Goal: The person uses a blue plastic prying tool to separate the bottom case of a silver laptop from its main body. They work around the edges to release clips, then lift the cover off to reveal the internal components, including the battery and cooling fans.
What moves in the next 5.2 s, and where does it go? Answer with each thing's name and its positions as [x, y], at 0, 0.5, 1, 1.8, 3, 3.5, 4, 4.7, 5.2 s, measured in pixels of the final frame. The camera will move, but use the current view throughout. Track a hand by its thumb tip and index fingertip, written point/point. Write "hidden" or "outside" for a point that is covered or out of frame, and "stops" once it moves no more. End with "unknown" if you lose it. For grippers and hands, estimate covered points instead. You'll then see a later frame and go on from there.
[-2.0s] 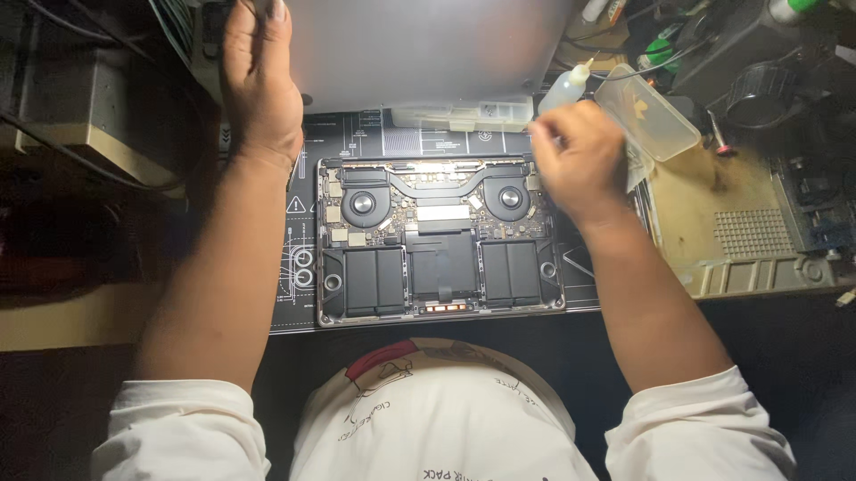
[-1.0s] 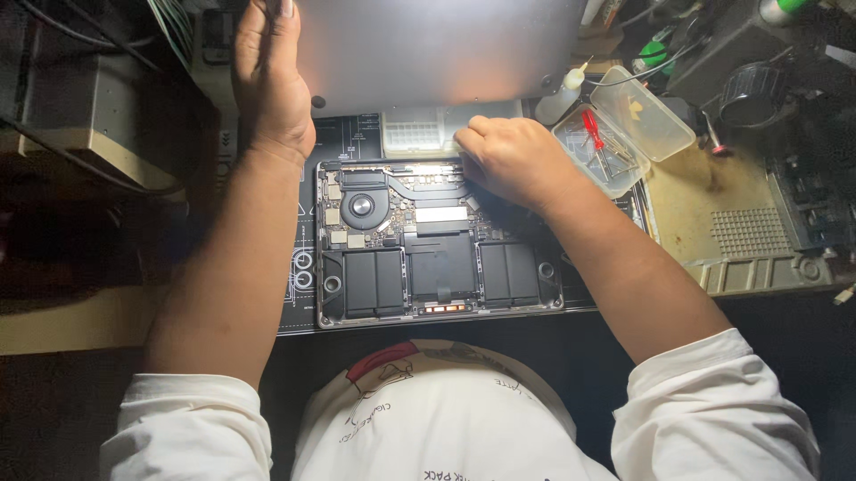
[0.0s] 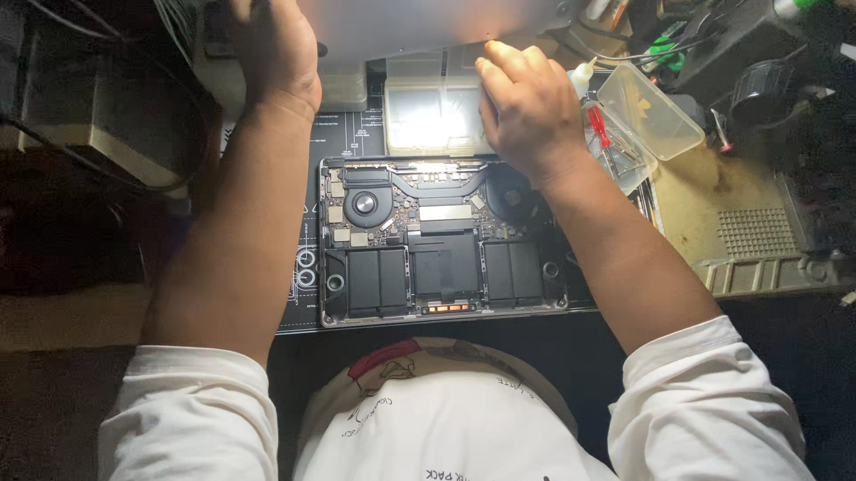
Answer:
silver laptop bottom cover: [428, 23] [436, 6] [442, 8] [449, 33] [461, 22] [475, 33] [491, 25] stops
left hand: outside outside/[275, 2] outside/[288, 4] outside/[334, 6] outside outside/[357, 13] [395, 133]/[381, 113] [398, 66]/[387, 56] [389, 146]/[391, 105]
right hand: [484, 92]/[481, 59] [552, 22]/[569, 27] [570, 0]/[589, 35] [562, 6]/outside [524, 52]/[551, 18] [574, 22]/[608, 8] [520, 138]/[524, 99] [527, 77]/[539, 63] [554, 111]/[555, 73]

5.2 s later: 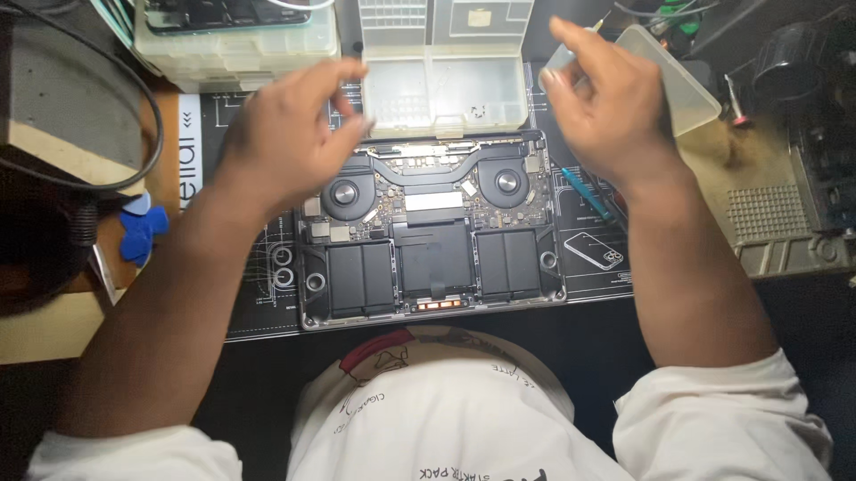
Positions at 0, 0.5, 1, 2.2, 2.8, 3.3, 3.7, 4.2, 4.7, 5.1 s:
red-handled screwdriver with black shaft: [626, 208] [626, 208] [626, 208] hidden hidden [639, 171] [626, 218] [622, 214] [642, 195] [595, 222]
left hand: [364, 126]/[364, 77] [368, 331]/[306, 218] [388, 322]/[319, 214] [346, 251]/[329, 193] [345, 230]/[326, 173] stops
right hand: [551, 80]/[553, 34] [557, 258]/[568, 233] [527, 310]/[553, 231] [619, 201]/[617, 202] [623, 195]/[629, 199] [648, 178]/[655, 178] [645, 200]/[634, 189] [635, 194]/[629, 183] [666, 196]/[651, 175] [611, 199]/[611, 197]

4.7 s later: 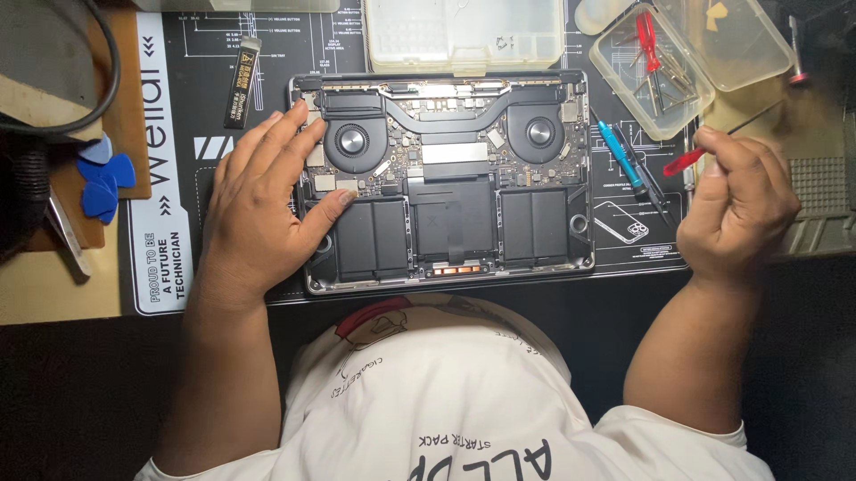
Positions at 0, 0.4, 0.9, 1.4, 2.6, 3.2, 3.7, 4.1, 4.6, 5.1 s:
opened laptop with exposed internals: [448, 180] [448, 180] [448, 180] [448, 180] [449, 185] [452, 200] [445, 227] [437, 228] [513, 163] [486, 223]
red-handled screwdriver with black shaft: [687, 160] [632, 191] [646, 183] [689, 183] [651, 157] [662, 166] stops
left hand: [348, 193]/[322, 124] [347, 191]/[323, 123] [347, 190]/[322, 120] [347, 192]/[322, 122] [380, 124]/[353, 74] [376, 121]/[347, 111] [360, 146]/[320, 190] [357, 167]/[334, 211] [473, 304]/[489, 301] [476, 331]/[514, 333]
right hand: [716, 163]/[700, 137] [652, 165]/[654, 163] [657, 156]/[667, 150] [673, 165]/[682, 157] [662, 174]/[660, 169] [644, 196]/[649, 196] [531, 317]/[523, 332] [533, 308]/[504, 310] [628, 37]/[598, 66] [456, 113]/[443, 103]

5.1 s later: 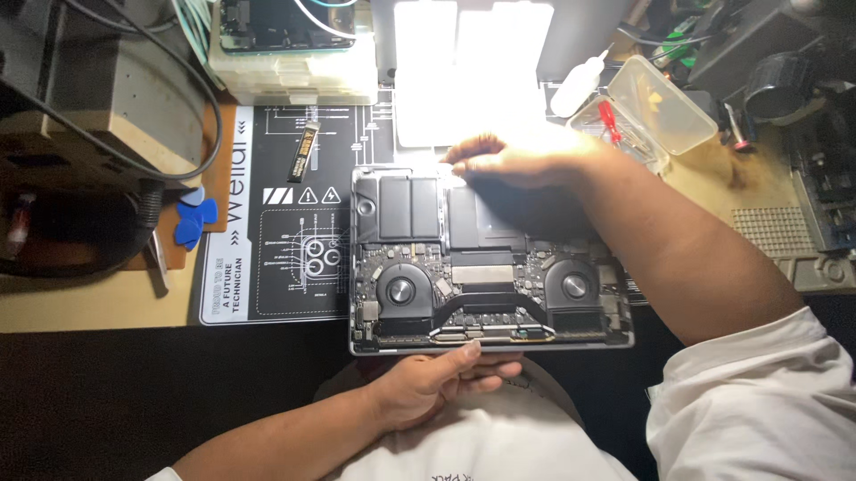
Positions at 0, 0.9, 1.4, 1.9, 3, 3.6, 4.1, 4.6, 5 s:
opened laptop with exposed internals: [487, 257] [481, 248] [470, 241] [448, 237] [462, 221] [453, 215] [456, 218] [464, 215] [464, 215]
left hand: [475, 347]/[511, 355] [479, 326]/[511, 335] [468, 316]/[499, 324] [416, 317]/[459, 322] [454, 291]/[475, 312] [363, 292]/[332, 234] [382, 304]/[338, 237] [383, 305]/[347, 231] [350, 184]/[347, 159]
right hand: [459, 169]/[453, 163] [460, 172]/[444, 162] [597, 177]/[564, 154] [588, 241]/[579, 223] [606, 237]/[586, 238] [571, 292]/[583, 250] [566, 301]/[583, 250] [591, 278]/[604, 235] [599, 236]/[592, 221]

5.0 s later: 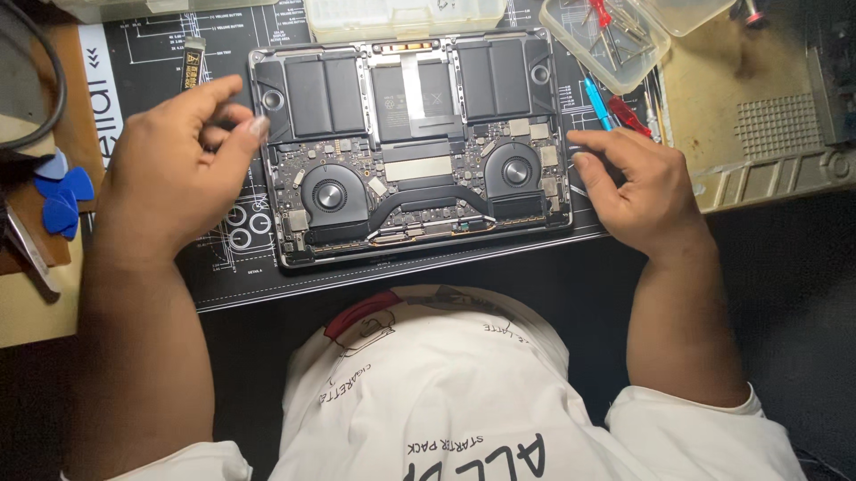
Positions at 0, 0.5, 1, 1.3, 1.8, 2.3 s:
left hand: [252, 128]/[244, 91] [246, 126]/[254, 92] stops
right hand: [581, 159]/[572, 140] [599, 143]/[590, 135] [596, 144]/[587, 135] [624, 130]/[609, 124] [647, 61]/[632, 56] [637, 128]/[645, 122]

